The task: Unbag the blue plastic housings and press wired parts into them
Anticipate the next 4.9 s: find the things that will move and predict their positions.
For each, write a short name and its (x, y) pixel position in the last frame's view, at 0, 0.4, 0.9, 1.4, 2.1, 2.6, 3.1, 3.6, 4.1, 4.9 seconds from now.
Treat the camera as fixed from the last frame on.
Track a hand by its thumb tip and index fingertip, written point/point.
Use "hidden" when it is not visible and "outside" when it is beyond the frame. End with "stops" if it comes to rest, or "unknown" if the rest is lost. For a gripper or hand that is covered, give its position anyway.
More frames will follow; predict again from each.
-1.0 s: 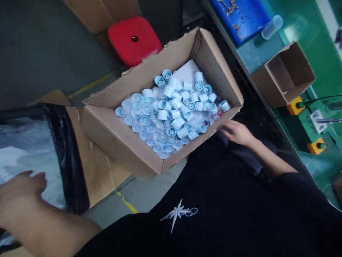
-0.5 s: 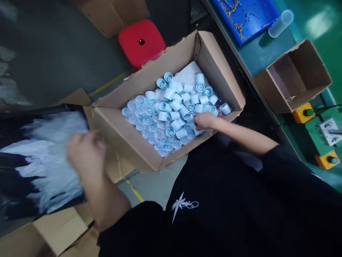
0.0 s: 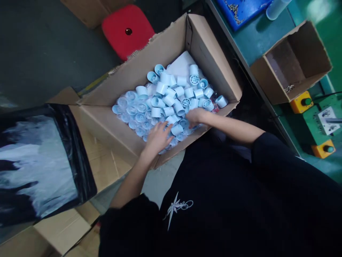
light blue plastic housing: hidden hidden hidden hidden hidden (198, 99) (201, 113) (206, 98) (197, 96) hidden
left hand: (166, 135)/(167, 129) (174, 134)/(177, 129) (183, 117)/(184, 109) (194, 124)/(194, 127) (203, 116)/(203, 116) (201, 106)/(194, 95) (195, 116)/(199, 107) (201, 106)/(202, 97) (199, 99)/(199, 103) (214, 104)/(212, 101)
right hand: (188, 127)/(188, 118) (202, 114)/(199, 116) (202, 116)/(200, 118) (213, 101)/(211, 100) (210, 109)/(212, 108) (218, 90)/(217, 90) (207, 110)/(206, 110) (211, 97)/(209, 93) unknown

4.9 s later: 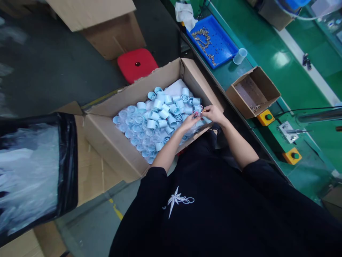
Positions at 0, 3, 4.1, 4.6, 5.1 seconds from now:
bunch of clear plastic bags: hidden hidden (192, 139) (192, 132) (203, 128)
light blue plastic housing: hidden hidden (182, 132) (176, 121) (188, 120)
left hand: (201, 117)/(199, 115) (184, 136)/(185, 126) (175, 116)/(172, 115) (154, 98)/(160, 102) (172, 98)/(177, 104)

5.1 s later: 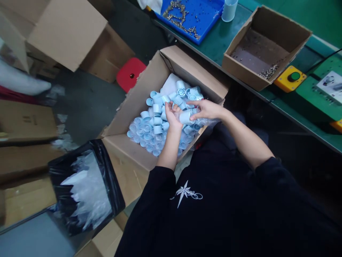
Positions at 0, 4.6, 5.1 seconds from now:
right hand: (188, 117)/(185, 107) (223, 175)/(227, 177) unknown

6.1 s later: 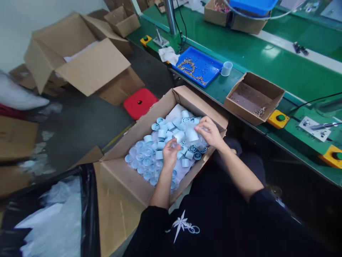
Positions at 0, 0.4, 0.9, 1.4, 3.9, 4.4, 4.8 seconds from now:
bunch of clear plastic bags: (202, 140) (191, 145) (202, 139) (197, 155) hidden hidden (202, 163)
light blue plastic housing: (191, 136) (180, 135) hidden hidden hidden hidden hidden
left hand: (180, 145)/(175, 140) (176, 145)/(174, 142) (175, 177)/(174, 168) (174, 175)/(176, 171) unknown
right hand: (193, 129)/(193, 131) (184, 137)/(185, 136) (199, 131)/(207, 137) (203, 147)/(198, 144) (197, 148)/(200, 146) (205, 148)/(205, 143) (191, 154)/(189, 147)

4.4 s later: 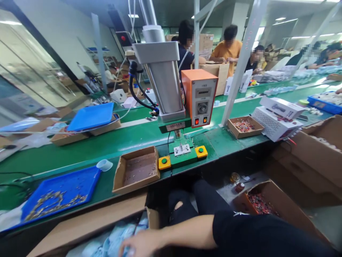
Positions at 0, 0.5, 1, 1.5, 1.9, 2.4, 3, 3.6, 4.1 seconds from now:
right hand: outside outside outside outside outside/(114, 254) outside outside outside outside

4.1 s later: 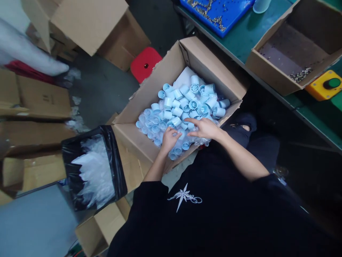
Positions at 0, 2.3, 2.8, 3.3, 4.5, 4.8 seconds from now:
bunch of clear plastic bags: (201, 139) hidden (193, 124) hidden (214, 125) (206, 130)
pair of bagged blue housings: hidden hidden hidden (141, 122) (144, 115) (144, 116)

